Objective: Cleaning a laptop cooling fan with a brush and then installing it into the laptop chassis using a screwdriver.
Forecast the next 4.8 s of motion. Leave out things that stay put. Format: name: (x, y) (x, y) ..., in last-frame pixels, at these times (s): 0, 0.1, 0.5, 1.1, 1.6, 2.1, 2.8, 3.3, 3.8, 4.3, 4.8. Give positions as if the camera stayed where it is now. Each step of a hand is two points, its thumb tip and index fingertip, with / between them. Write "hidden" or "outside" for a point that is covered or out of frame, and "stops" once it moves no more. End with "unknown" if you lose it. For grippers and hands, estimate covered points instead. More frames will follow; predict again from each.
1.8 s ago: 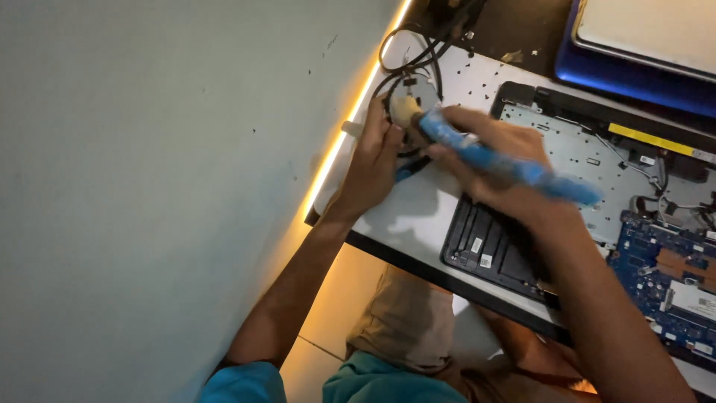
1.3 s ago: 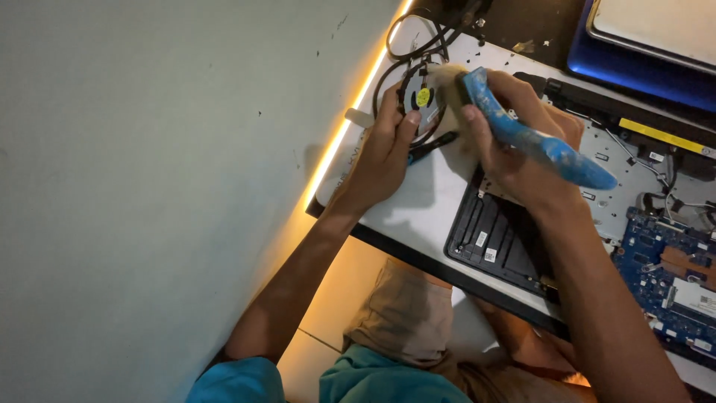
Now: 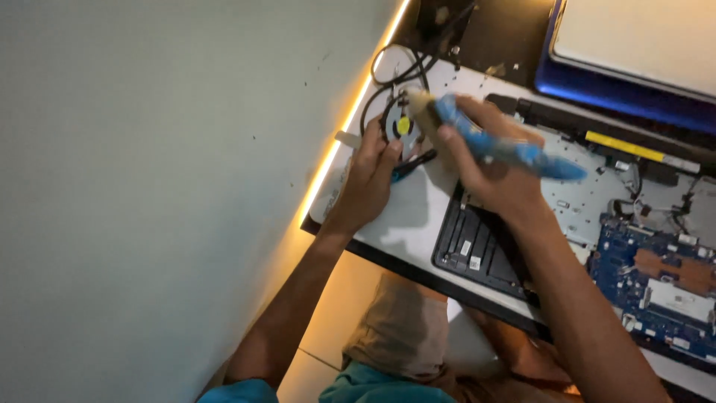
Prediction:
silver laptop cooling fan: (403, 125) (401, 121) (401, 123) (404, 114) (402, 122) (378, 123) (396, 124) (411, 122) (409, 124) (400, 128) (409, 122)
wide brush with blue handle: (475, 138) (466, 155) (458, 159) (465, 147) (466, 126) (499, 127) (463, 145) (473, 142) (481, 133) (474, 138) (485, 139)
left hand: (392, 142)/(400, 118) (394, 139)/(400, 114) (394, 136)/(400, 111) (395, 139)/(405, 118) (398, 136)/(404, 114) (333, 83)/(404, 94) (390, 125)/(391, 99) (402, 127)/(404, 96) (399, 133)/(398, 104) (393, 126)/(389, 97) (398, 121)/(394, 97)
right hand: (437, 132)/(449, 104) (425, 153)/(428, 125) (420, 156)/(423, 127) (425, 145)/(428, 112) (441, 119)/(447, 89) (476, 116)/(488, 99) (421, 146)/(433, 104) (438, 137)/(443, 100) (451, 126)/(458, 92) (448, 133)/(451, 107) (448, 135)/(450, 107)

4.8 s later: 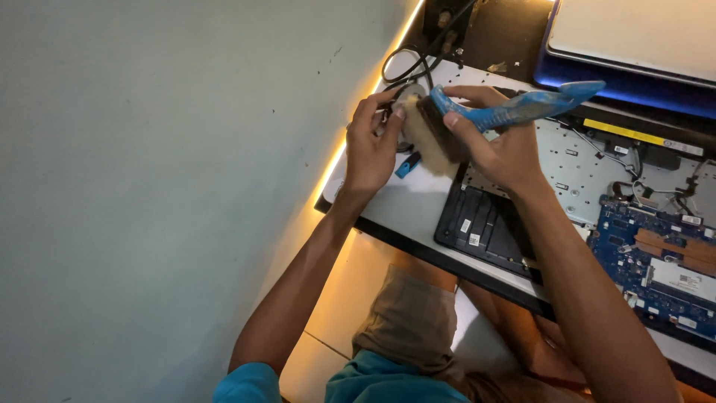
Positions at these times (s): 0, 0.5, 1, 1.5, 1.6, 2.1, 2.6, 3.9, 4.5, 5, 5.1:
wide brush with blue handle: (472, 116) (470, 117) (486, 100) (462, 127) (463, 121) (462, 124) (454, 126) (456, 126) (463, 129) (475, 126) (468, 122)
left hand: (399, 108)/(396, 88) (408, 114)/(401, 100) (391, 112)/(387, 103) (390, 110)/(384, 100) (394, 112)/(389, 101) (401, 116)/(394, 103) (399, 116)/(392, 104) (396, 120)/(392, 107) (388, 113)/(384, 111) stops
right hand: (440, 114)/(441, 90) (443, 111)/(445, 90) (464, 94)/(472, 71) (429, 125)/(434, 100) (437, 118)/(439, 93) (435, 127)/(434, 105) (427, 127)/(421, 104) (436, 124)/(426, 98) (434, 131)/(432, 104) (450, 124)/(449, 95) (443, 120)/(444, 93)

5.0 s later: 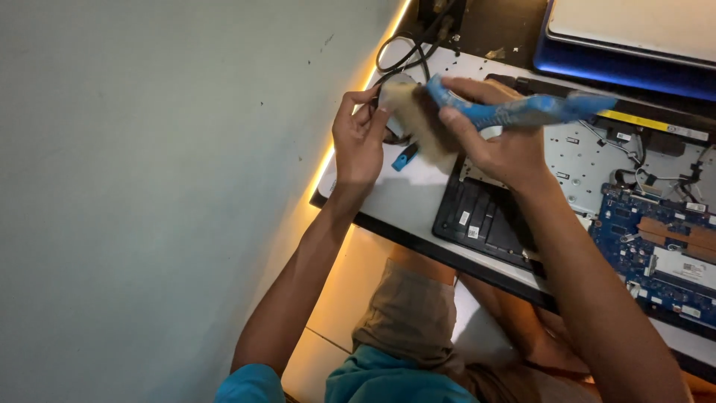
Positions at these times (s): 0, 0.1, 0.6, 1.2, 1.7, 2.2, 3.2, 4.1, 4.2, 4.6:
silver laptop cooling fan: (396, 98) (397, 98) (396, 94) (406, 95) (404, 104) (404, 98) (414, 94) (404, 96) (406, 100) (400, 109)
wide brush with blue handle: (472, 114) (465, 110) (496, 99) (517, 90) (517, 90) (517, 90) (526, 87) (512, 88) (510, 88) (503, 95)
left hand: (388, 104)/(382, 98) (388, 102)/(381, 102) (384, 102)/(380, 97) (399, 106)/(382, 103) (398, 109)/(381, 95) (401, 107)/(386, 99) (410, 104)/(389, 90) (400, 105)/(380, 94) (403, 110)/(388, 102) (397, 117)/(378, 106)
right hand: (446, 113)/(445, 82) (438, 109)/(439, 81) (475, 86)/(464, 79) (498, 71)/(489, 59) (496, 73)/(486, 62) (496, 75)/(486, 64) (509, 63)/(501, 51) (494, 68)/(483, 60) (494, 66)/(483, 61) (484, 76)/(469, 77)

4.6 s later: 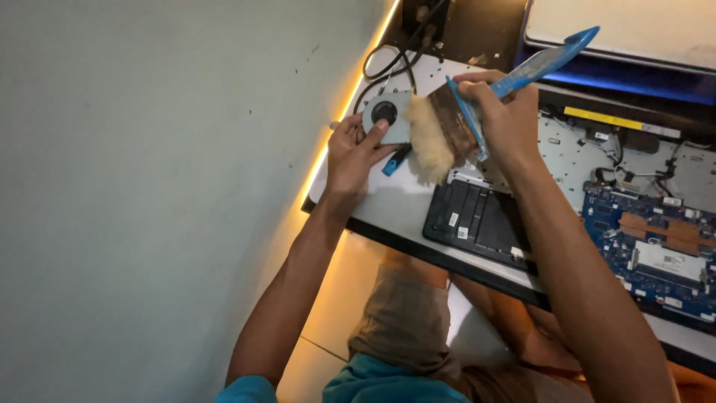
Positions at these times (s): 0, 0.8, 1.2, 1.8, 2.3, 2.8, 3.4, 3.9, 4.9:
silver laptop cooling fan: (387, 116) (401, 115) (397, 114) (386, 114) (394, 114) (393, 116) (395, 117) (421, 127) (700, 261)
wide brush with blue handle: (484, 101) (518, 78) (514, 81) (466, 101) (479, 98) (474, 98) (523, 82) (548, 91) outside
left hand: (384, 125)/(366, 114) (395, 120)/(385, 107) (386, 116)/(379, 104) (390, 112)/(384, 110) (385, 115)/(377, 112) (384, 118)/(374, 118) (381, 109)/(374, 108) (423, 119)/(421, 100) outside
right hand: (465, 83)/(452, 85) (508, 55)/(510, 39) (488, 65)/(496, 44) (443, 89)/(442, 74) (457, 85)/(461, 67) (452, 89)/(457, 70) (508, 58)/(511, 44) (524, 74)/(520, 65) outside

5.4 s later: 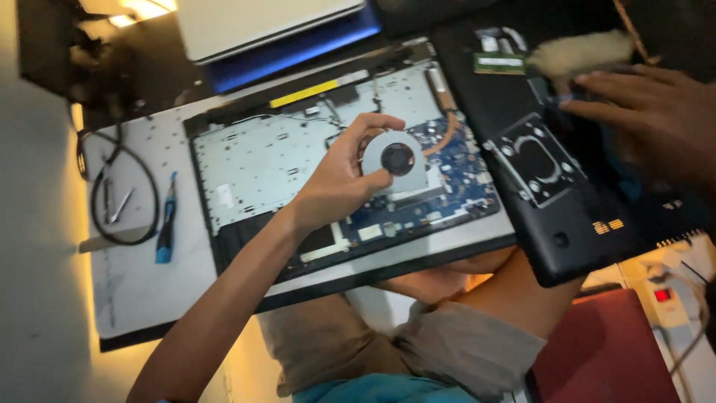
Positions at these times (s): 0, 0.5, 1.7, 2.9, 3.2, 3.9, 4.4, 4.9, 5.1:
silver laptop cooling fan: (396, 162) (300, 87) (303, 112) (302, 116) (302, 115) (299, 119) (297, 120) (294, 115) (291, 110)
wide brush with blue handle: (599, 106) (449, 66) stops
left hand: (388, 174)/(404, 129) (298, 102)/(274, 44) (292, 130)/(281, 86) (264, 123)/(296, 105) (263, 119)/(299, 107) (267, 118)/(294, 105) (266, 115)/(294, 102) (278, 124)/(275, 91) (275, 121)/(258, 92)
right hand: (628, 131)/(567, 104) (291, 68)/(290, 49) (326, 122)/(298, 71) (331, 119)/(305, 98) (335, 116)/(307, 101) (318, 139)/(302, 107) (316, 134)/(289, 108) (318, 133)/(311, 109) (313, 119)/(305, 71)

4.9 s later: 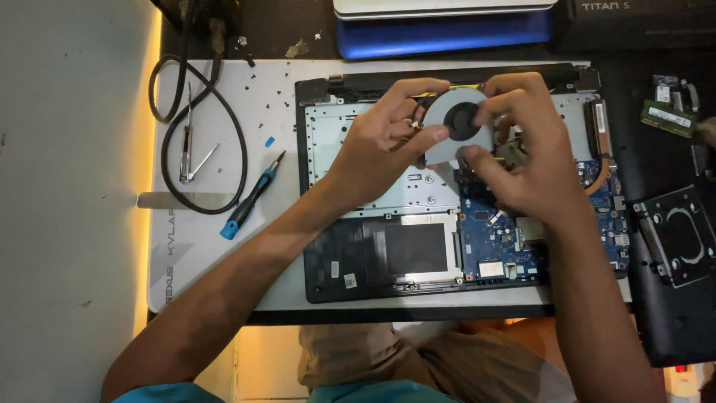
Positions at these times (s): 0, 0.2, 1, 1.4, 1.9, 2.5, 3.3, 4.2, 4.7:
silver laptop cooling fan: (458, 124) (457, 117) (470, 126) (470, 139) (469, 140) (470, 133) (454, 131) (460, 129) (472, 155)
left hand: (443, 132)/(446, 90) (440, 127)/(433, 88) (442, 136)/(440, 137) (458, 163)/(442, 143) (453, 148)/(462, 151) (447, 142)/(443, 127) (443, 132)/(422, 112) (403, 120)/(427, 105) (463, 160)/(433, 106)
right hand: (470, 149)/(480, 123) (469, 131)/(488, 76) (495, 122)/(491, 124) (472, 135)/(481, 130) (461, 151)/(465, 127) (458, 153)/(461, 127) (459, 159)/(460, 129) (478, 145)/(477, 104) (487, 138)/(479, 112)

